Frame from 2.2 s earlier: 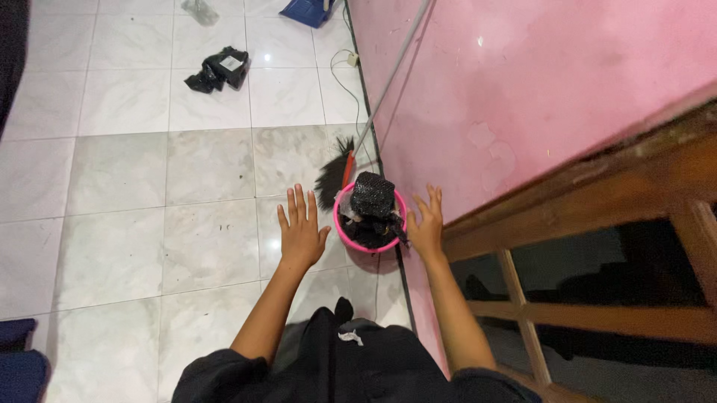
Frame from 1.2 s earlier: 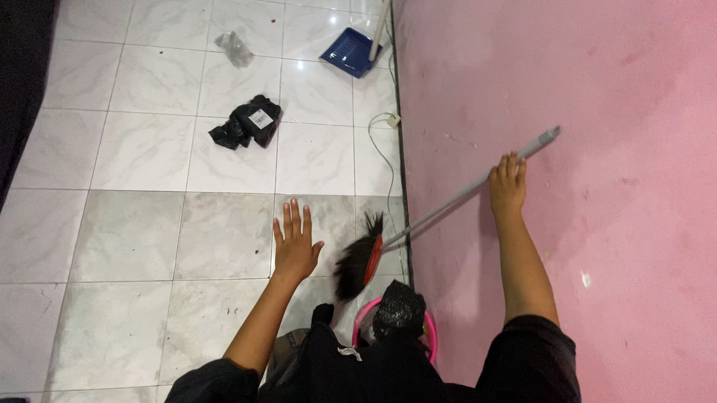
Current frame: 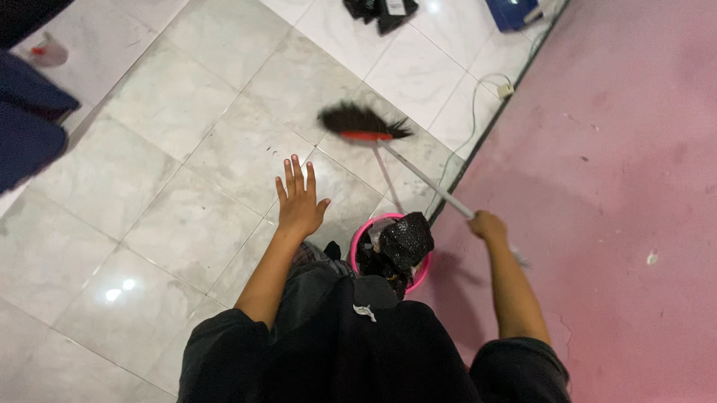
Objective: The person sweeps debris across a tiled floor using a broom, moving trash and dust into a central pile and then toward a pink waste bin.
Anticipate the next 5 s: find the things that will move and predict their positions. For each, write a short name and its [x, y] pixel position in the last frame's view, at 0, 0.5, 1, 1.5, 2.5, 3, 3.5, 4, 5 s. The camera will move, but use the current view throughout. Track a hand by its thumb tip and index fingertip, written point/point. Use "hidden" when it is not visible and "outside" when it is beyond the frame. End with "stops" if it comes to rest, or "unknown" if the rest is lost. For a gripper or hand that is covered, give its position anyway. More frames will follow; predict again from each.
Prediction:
broom with grey handle and red-black head: [417, 172] [286, 144] [230, 282] [360, 145] [263, 119] outside [204, 53] outside outside
left hand: [329, 199]/[307, 163] [234, 268]/[191, 244] [193, 320]/[142, 305] [247, 204]/[205, 175] [85, 52]/[21, 11] outside outside outside outside
right hand: [466, 220]/[474, 217] [348, 253]/[347, 248] [252, 301]/[252, 306] [395, 174]/[395, 174] [287, 77]/[291, 85] outside outside outside outside

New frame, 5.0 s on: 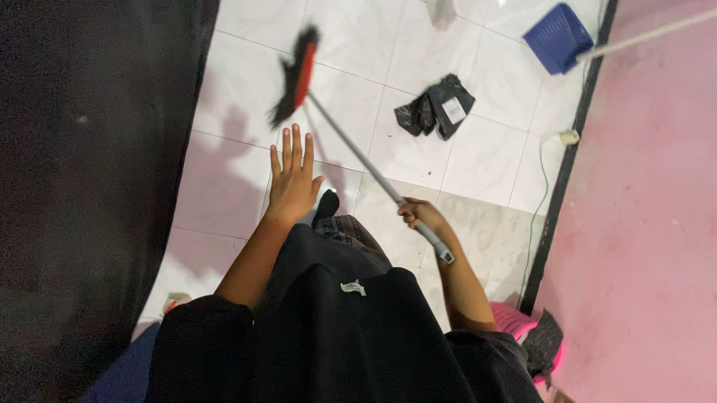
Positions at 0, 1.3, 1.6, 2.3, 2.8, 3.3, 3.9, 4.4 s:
broom with grey handle and red-black head: [353, 148] [395, 241] [414, 284] [426, 365] [428, 303] [439, 350] [364, 297] [399, 273]
left hand: [322, 178]/[306, 135] [334, 302]/[343, 267] [356, 336]/[368, 304] [357, 359]/[367, 329] [362, 359]/[374, 330] [351, 345]/[362, 313] [300, 289]/[307, 251] [326, 291]/[344, 257]
right hand: [403, 208]/[398, 203] [388, 309]/[397, 291] [404, 364]/[417, 343] [396, 361]/[394, 360] [419, 346]/[421, 348] [400, 361]/[399, 364] [358, 302]/[357, 303] [378, 349]/[377, 339]

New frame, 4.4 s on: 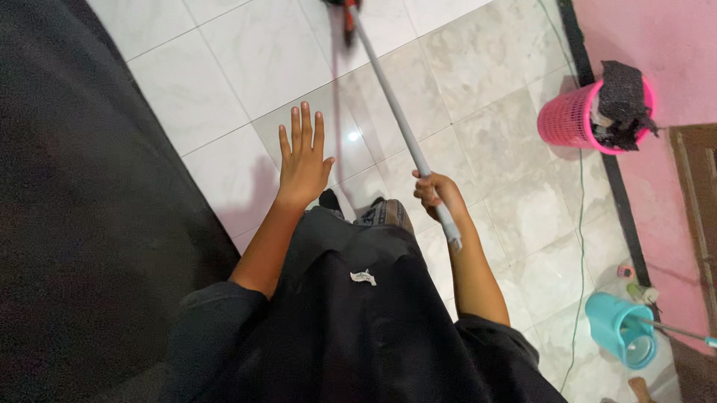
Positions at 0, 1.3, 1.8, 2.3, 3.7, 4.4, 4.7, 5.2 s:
broom with grey handle and red-black head: [390, 98] [536, 41] [582, 80] [564, 14] [472, 144] [468, 158] [432, 250] [382, 100]
left hand: [333, 159]/[317, 112] [519, 79]/[538, 23] [543, 42]/outside outside [433, 84]/[452, 31] [387, 110]/[416, 67] [368, 113]/[397, 72] [357, 98]/[379, 48]
right hand: [422, 179]/[416, 173] [536, 135]/[528, 127] [538, 115]/[538, 121] [509, 65]/[519, 72] [422, 168]/[419, 170] [411, 209]/[413, 205] [409, 232]/[407, 232] [355, 134]/[354, 134]

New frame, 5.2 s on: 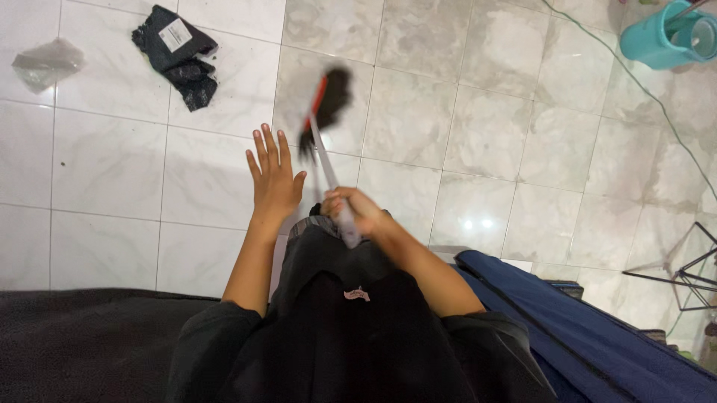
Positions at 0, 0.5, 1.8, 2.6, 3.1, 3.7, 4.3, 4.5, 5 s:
broom with grey handle and red-black head: [322, 151] [436, 111] [575, 81] outside [592, 45] [641, 71] outside outside [611, 50]
left hand: [306, 173]/[279, 132] [373, 153]/[366, 106] [517, 55]/[537, 5] outside [604, 8]/outside [605, 61]/[624, 11] [557, 67]/[560, 22] [540, 74]/[539, 29] [544, 65]/[547, 19]
right hand: [333, 193]/[333, 194] [444, 204]/[442, 193] [532, 120]/[533, 124] [569, 47]/[569, 49] [597, 124]/[598, 113] [674, 150]/[659, 146] [607, 56]/[603, 54] [592, 47]/[586, 42] [679, 108]/[660, 105]

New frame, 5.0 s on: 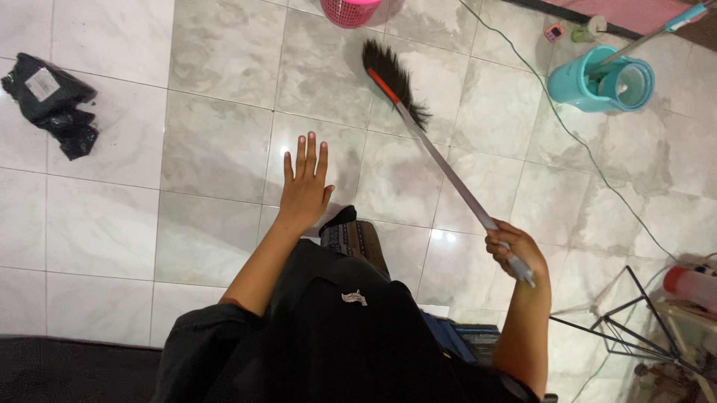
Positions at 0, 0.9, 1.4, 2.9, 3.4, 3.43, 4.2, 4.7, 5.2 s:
broom with grey handle and red-black head: [435, 154] [304, 171] [371, 206] [428, 347] [406, 362] [403, 358] [332, 267] [490, 323] [501, 321]
left hand: [332, 187]/[321, 144] [295, 185]/[262, 146] [270, 240]/[243, 203] [330, 362]/[345, 336] [323, 351]/[333, 319] [317, 348]/[326, 315] [294, 289]/[300, 253] [394, 296]/[411, 262] [419, 284]/[431, 250]
right hand: [488, 231]/[482, 218] [338, 237]/[337, 231] [388, 293]/[389, 278] [379, 394]/[383, 391] [365, 349]/[361, 349] [359, 345]/[355, 343] [348, 346]/[340, 339] [441, 348]/[437, 352] [471, 320]/[470, 323]

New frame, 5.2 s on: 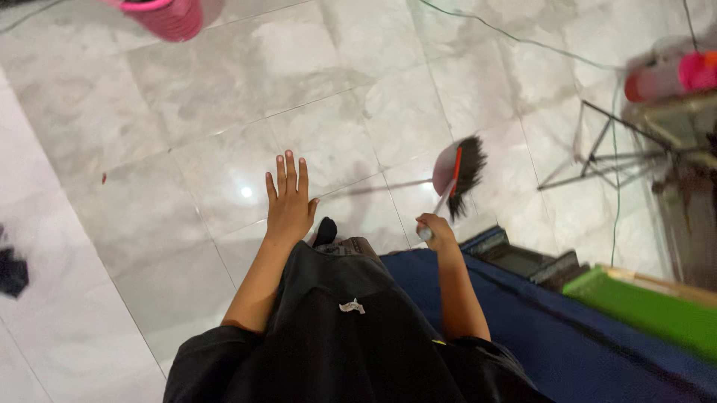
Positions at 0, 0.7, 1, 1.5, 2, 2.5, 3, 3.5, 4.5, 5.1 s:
broom with grey handle and red-black head: [445, 198] [203, 164] [67, 218] [105, 150] outside outside outside outside outside outside
left hand: [318, 199]/[301, 159] [146, 264]/[75, 262] [79, 269]/outside [42, 302]/outside [44, 361]/outside outside outside outside outside outside
right hand: [419, 214]/[420, 218] [220, 252]/[223, 252] [164, 213]/[161, 217] [164, 206]/[167, 204] [64, 299]/[67, 299] [113, 177]/[107, 174] outside outside outside outside

